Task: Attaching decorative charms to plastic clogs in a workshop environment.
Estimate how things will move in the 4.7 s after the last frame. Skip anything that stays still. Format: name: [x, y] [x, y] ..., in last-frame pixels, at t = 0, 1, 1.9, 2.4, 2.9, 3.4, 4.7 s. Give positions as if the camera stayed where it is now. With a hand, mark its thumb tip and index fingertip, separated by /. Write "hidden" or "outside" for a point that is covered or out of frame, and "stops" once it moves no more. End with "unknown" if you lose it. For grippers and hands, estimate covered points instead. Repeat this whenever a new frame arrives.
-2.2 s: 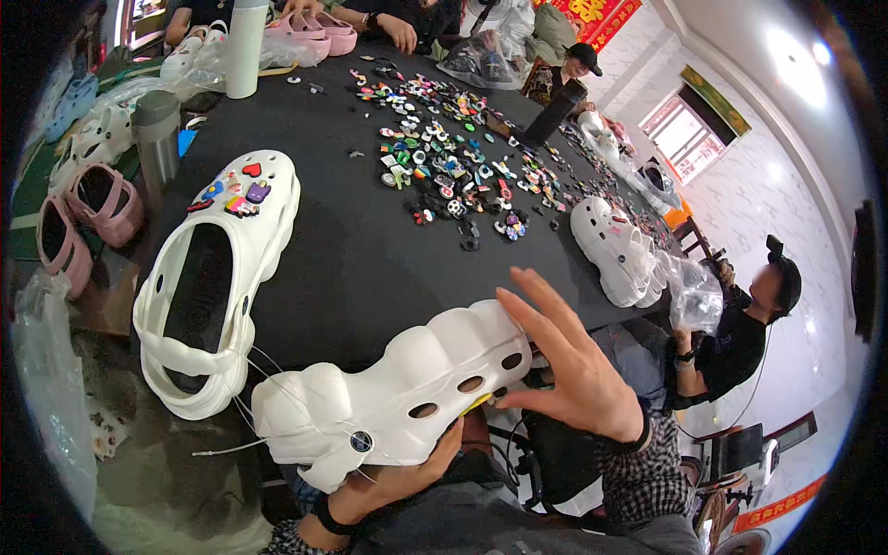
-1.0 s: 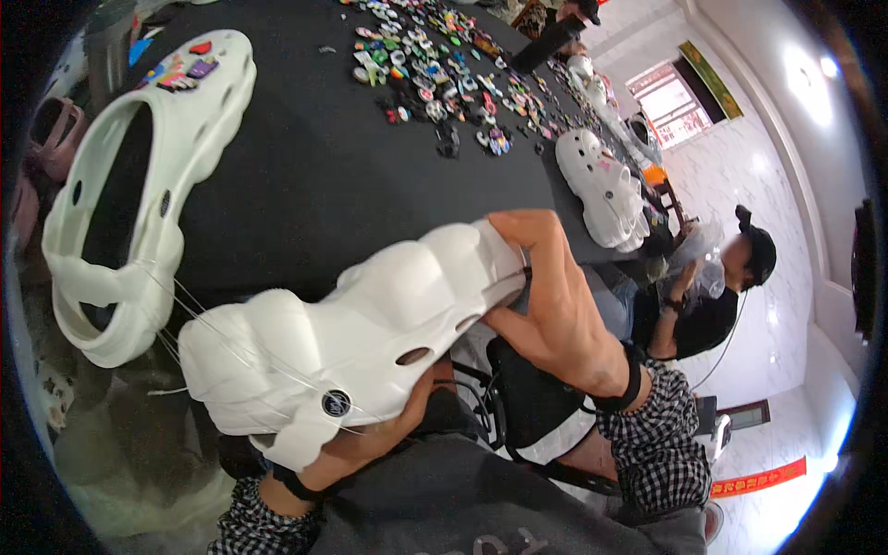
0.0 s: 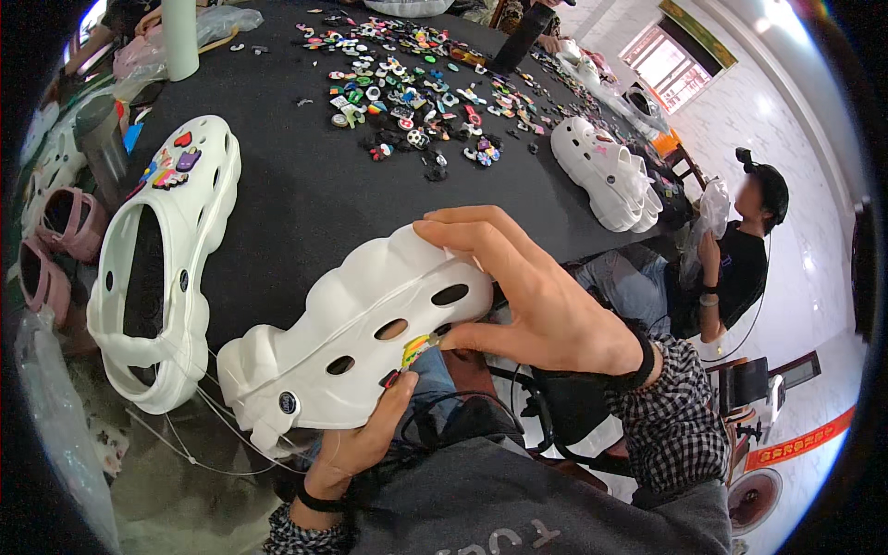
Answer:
white clog with yellow and pink charms: [361, 337] [380, 374] [372, 357] [395, 337] [384, 326] [380, 312] [366, 297]
small dark charm: [441, 330] hidden hidden [467, 312] [467, 304] [462, 292] [455, 233]
left hand: [404, 389]/[403, 358] [418, 378]/[429, 346] [457, 379]/[452, 343] [438, 357]/[434, 326] [437, 357]/[419, 311] [399, 339]/[395, 308] [392, 344]/[377, 281]
right hand: [452, 335]/[425, 229] [507, 313]/[464, 251] [494, 333]/[467, 241] [471, 331]/[480, 301] [484, 325]/[488, 302] [472, 307]/[479, 290] [473, 241]/[466, 225]

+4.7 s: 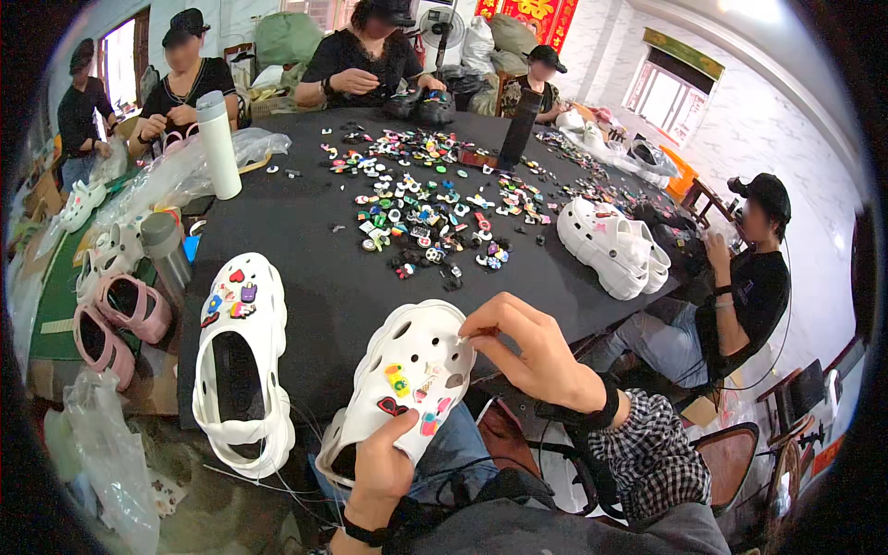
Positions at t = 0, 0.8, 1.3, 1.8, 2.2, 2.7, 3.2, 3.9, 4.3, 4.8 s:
small dark charm: [462, 339] hidden hidden [470, 358] [470, 361] [463, 358] [463, 361] [463, 365] [466, 374] [475, 375]
left hand: [425, 425]/[410, 376] [421, 414]/[422, 385] [427, 429]/[435, 411] [428, 430]/[440, 404] [434, 434]/[438, 404] [434, 420]/[421, 386] [433, 417]/[431, 393] [423, 422]/[426, 403] [423, 434]/[421, 399] [418, 439]/[422, 414]
right hand: [477, 343]/[469, 332] [486, 377]/[468, 365] [492, 378]/[477, 363] [487, 366]/[481, 351] [482, 359]/[441, 290] [474, 361]/[435, 315] [467, 364]/[433, 315] [479, 370]/[479, 332] [470, 386]/[482, 372] [475, 386]/[489, 372]

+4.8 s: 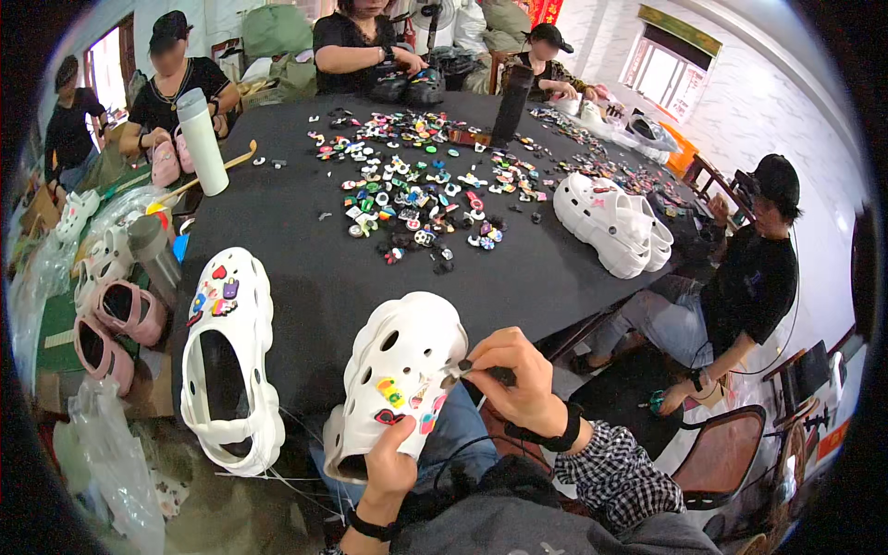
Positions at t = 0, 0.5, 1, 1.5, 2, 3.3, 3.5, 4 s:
small white charm: hidden hidden [477, 237] [475, 237] [463, 376] [457, 377] hidden hidden
left hand: [410, 431]/[413, 405] [402, 429]/[410, 409] [397, 429]/[402, 402] [406, 429]/[407, 408] [399, 427]/[399, 385] [434, 428]/[428, 402] [425, 418]/[415, 385] [425, 413]/[421, 388]
right hand: [464, 375]/[478, 361] [486, 197]/[486, 180] [472, 244]/[468, 234] [480, 234]/[470, 230] [464, 382]/[463, 361] [471, 373]/[416, 305] [462, 374]/[413, 306] [452, 366]/[411, 312]

